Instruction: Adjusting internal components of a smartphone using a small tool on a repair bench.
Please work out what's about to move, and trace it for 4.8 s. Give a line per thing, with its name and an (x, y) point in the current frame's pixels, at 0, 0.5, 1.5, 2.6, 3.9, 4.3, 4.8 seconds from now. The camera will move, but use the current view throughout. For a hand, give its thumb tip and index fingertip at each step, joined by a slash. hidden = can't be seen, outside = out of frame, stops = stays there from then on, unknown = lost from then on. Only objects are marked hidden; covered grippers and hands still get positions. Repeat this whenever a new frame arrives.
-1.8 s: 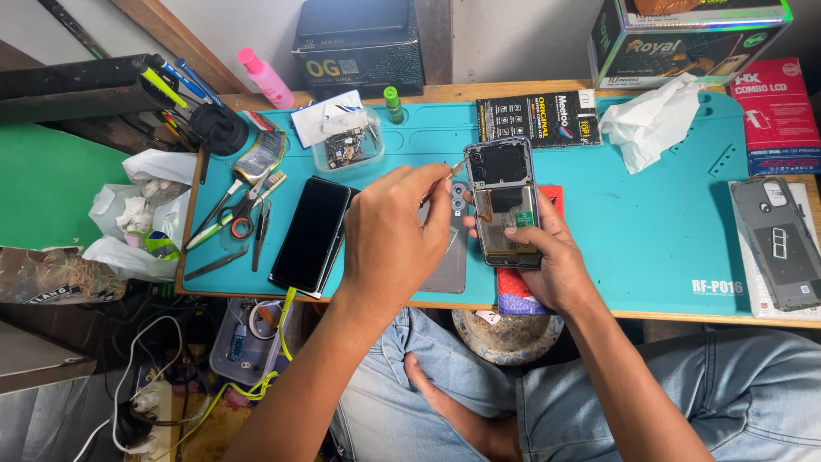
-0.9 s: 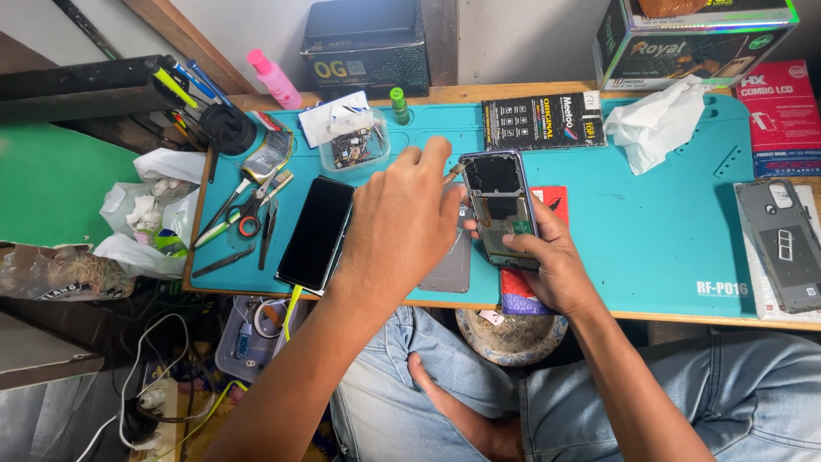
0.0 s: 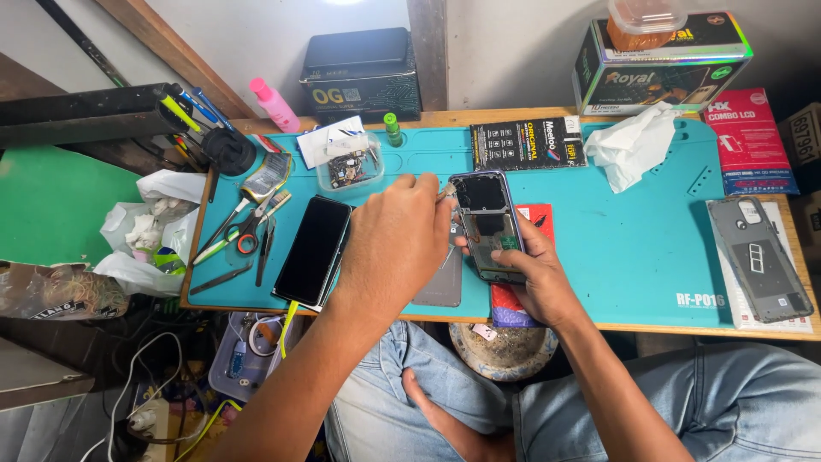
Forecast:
opened smartphone with exposed internals: (489, 226) (488, 227) (503, 217) (497, 219) (492, 220) (494, 222) (502, 219)
small metal precision screwdriver: (444, 194) (444, 193) hidden (459, 193) (457, 194) (455, 197) (438, 216)
left hand: (444, 204)/(429, 209) (435, 209)/(431, 196) (429, 242)/(426, 252) (444, 202)/(455, 193) (449, 205)/(440, 210) (448, 209)/(442, 197) (425, 238)/(434, 187)
right hand: (492, 262)/(495, 202) (492, 263)/(497, 202) (500, 247)/(507, 185) (497, 254)/(501, 195) (491, 254)/(497, 194) (491, 256)/(498, 194) (499, 250)/(507, 188)

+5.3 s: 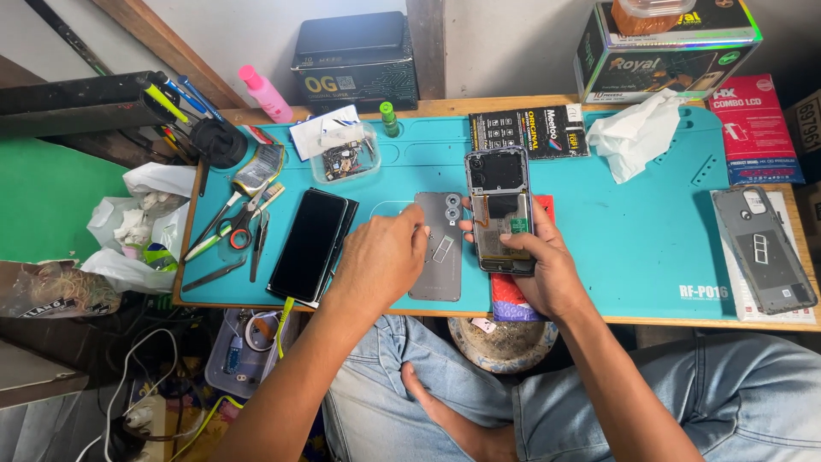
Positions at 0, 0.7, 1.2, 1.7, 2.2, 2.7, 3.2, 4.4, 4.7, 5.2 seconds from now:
small metal precision screwdriver: (446, 197) (461, 179) (465, 177) (466, 177) (460, 182) hidden hidden (501, 182) (497, 185) (492, 186)
left hand: (414, 232)/(416, 231) (453, 185)/(459, 184) (457, 196)/(454, 182) (461, 190)/(446, 195) (467, 192)/(445, 192) (424, 226)/(439, 169) (417, 235)/(418, 246) (483, 199)/(492, 181) (486, 200)/(479, 181) (485, 197)/(472, 185)

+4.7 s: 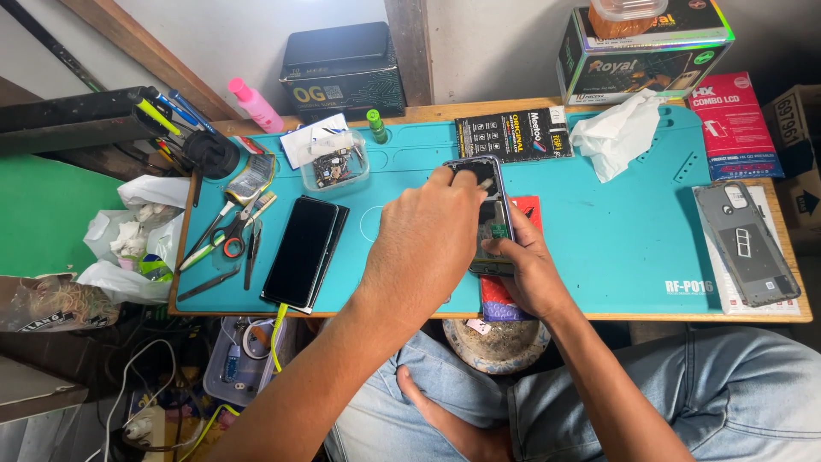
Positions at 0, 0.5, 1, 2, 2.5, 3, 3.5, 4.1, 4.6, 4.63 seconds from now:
small metal precision screwdriver: (484, 186) (478, 187) (477, 192) (454, 188) (441, 187) (456, 184) (472, 177) stops
left hand: (473, 201)/(466, 182) (472, 198)/(460, 187) (478, 204)/(460, 176) (410, 237)/(411, 253) (436, 193)/(440, 191) (454, 185)/(461, 184) (464, 185)/(459, 178) (466, 199)/(455, 162) (461, 193)/(457, 164) (463, 192)/(456, 169)

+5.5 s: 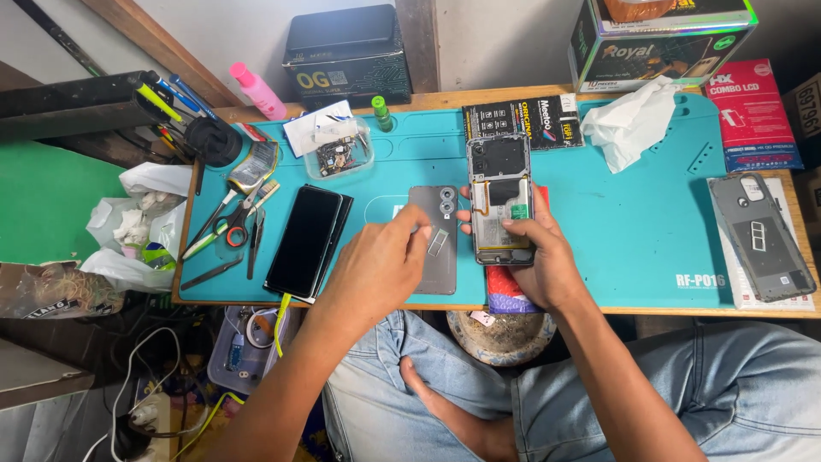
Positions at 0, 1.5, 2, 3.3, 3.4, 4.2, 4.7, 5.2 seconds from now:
small metal precision screwdriver: hidden (496, 267) hidden hidden hidden (431, 244) (417, 242) (495, 259)
left hand: (415, 234)/(415, 241) (490, 270)/(495, 272) (494, 273)/(502, 269) (488, 286)/(494, 254) (499, 275)/(489, 267) (421, 258)/(419, 235) (404, 260)/(421, 216) (493, 261)/(497, 267)
right hand: (506, 220)/(508, 161) (554, 185)/(514, 157) (556, 189)/(520, 157) stops

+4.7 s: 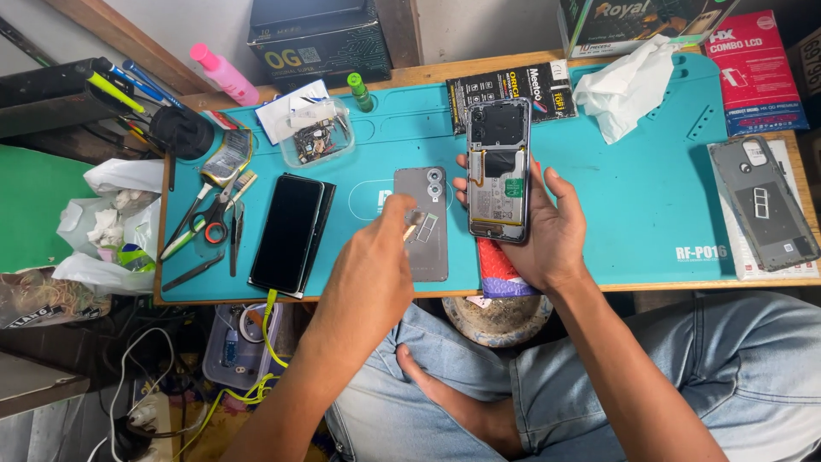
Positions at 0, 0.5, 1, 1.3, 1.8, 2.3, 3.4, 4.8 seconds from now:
small metal precision screwdriver: (408, 232) (492, 247) (511, 238) (510, 237) (510, 236) (506, 240) hidden (493, 242)
left hand: (395, 251)/(411, 203) (489, 249)/(494, 255) (502, 249)/(492, 259) (504, 251)/(488, 261) (505, 248)/(488, 252) (499, 258)/(489, 233) (401, 238)/(402, 243) (481, 257)/(477, 257)

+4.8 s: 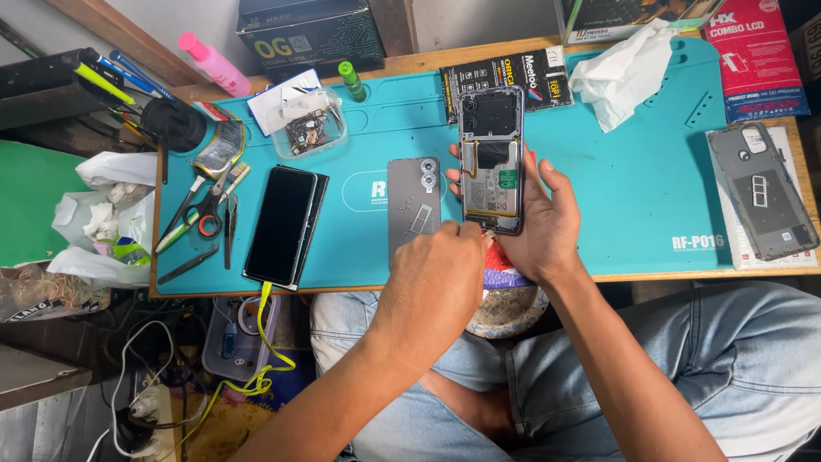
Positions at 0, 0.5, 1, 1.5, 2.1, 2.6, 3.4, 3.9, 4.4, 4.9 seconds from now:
small metal precision screwdriver: (488, 234) (483, 233) (484, 234) (478, 234) (463, 236) (449, 237) (470, 232) (481, 227) stops
left hand: (475, 248)/(471, 248) (478, 251)/(463, 248) (469, 251)/(463, 228) (464, 258)/(459, 247) (396, 240)/(394, 253) (441, 245)/(443, 255) (460, 240)/(465, 246) (480, 239)/(464, 243) (481, 247)/(465, 225) (461, 244)/(467, 213)

